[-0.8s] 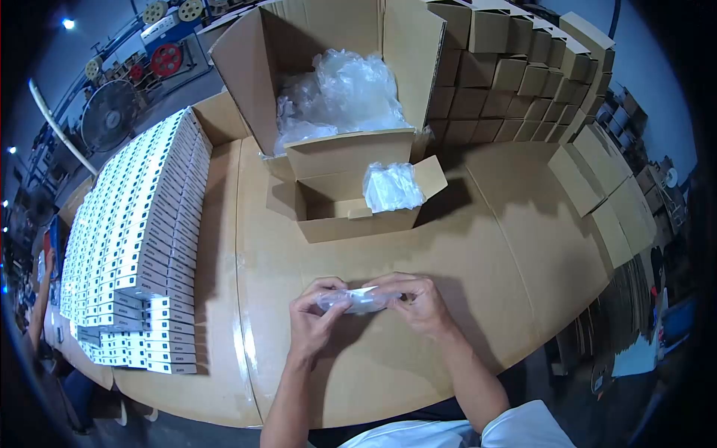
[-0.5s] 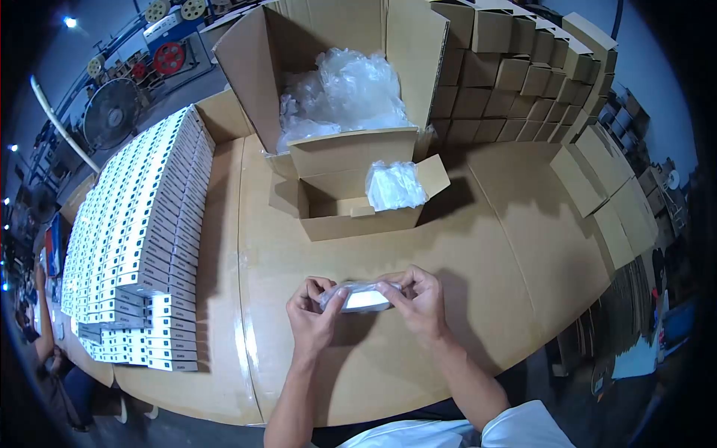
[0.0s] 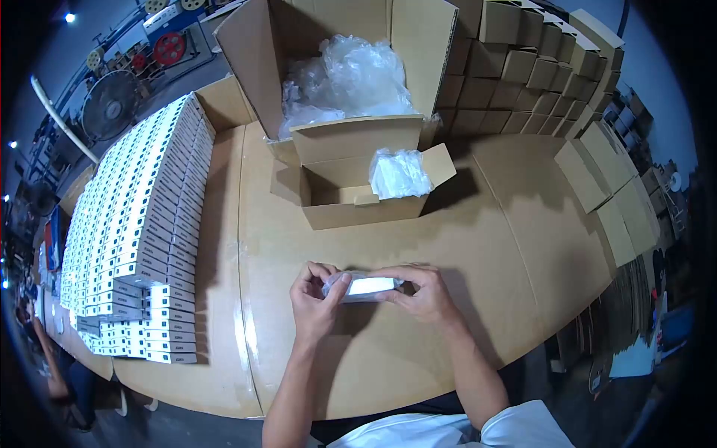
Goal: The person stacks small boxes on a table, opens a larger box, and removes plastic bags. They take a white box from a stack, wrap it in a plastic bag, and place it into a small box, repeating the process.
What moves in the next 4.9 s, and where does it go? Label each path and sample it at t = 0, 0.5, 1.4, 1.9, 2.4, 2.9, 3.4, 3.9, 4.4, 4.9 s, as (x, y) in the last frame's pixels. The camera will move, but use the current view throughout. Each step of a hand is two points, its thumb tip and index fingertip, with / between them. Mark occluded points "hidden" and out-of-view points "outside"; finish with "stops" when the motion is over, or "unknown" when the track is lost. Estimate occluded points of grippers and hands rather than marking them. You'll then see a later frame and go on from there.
white box wrapped in plastic bag: (365, 288) (363, 288) (392, 160) (376, 177) stops
small white box with logo: hidden hidden (140, 292) (133, 288) (197, 303) (348, 281) (348, 283) (349, 286) (350, 285) (386, 241)
clear plastic bag: hidden hidden hidden hidden hidden hidden hidden (305, 68) (295, 27) (315, 157)
left hand: (347, 277)/(331, 281) (359, 301)/(348, 272) (143, 291)/(114, 273) (147, 298)/(126, 283) (202, 329)/(155, 316) (282, 164)/(274, 166) (311, 93)/(310, 81) (298, 54)/(292, 48) (296, 11)/(283, 9) (282, 154)/(276, 155)
right hand: (376, 297)/(375, 272) (378, 297)/(375, 272) (397, 188)/(406, 175) (383, 185)/(392, 181) (312, 266)/(313, 229) (355, 289)/(356, 259) (357, 290)/(355, 261) (357, 293)/(355, 263) (360, 291)/(357, 261) (400, 287)/(385, 251)

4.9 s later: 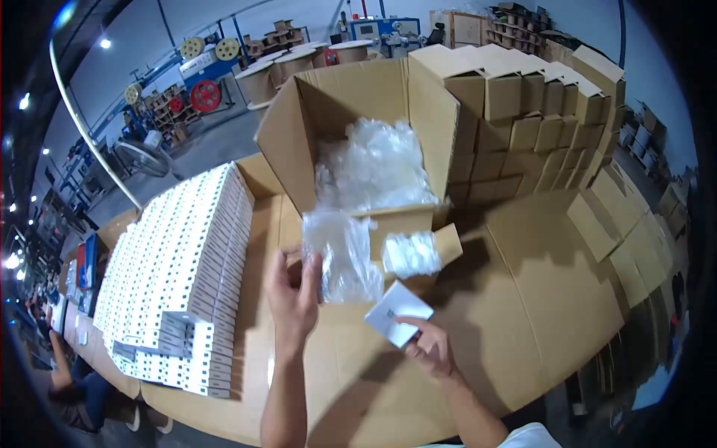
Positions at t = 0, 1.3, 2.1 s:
clear plastic bag: (341, 258) (385, 345) (378, 343)
left hand: (316, 255)/(311, 254) (334, 330)/(336, 317) (353, 339)/(357, 341)
right hand: (405, 350)/(398, 321) (408, 324)/(402, 331) (390, 338)/(395, 335)

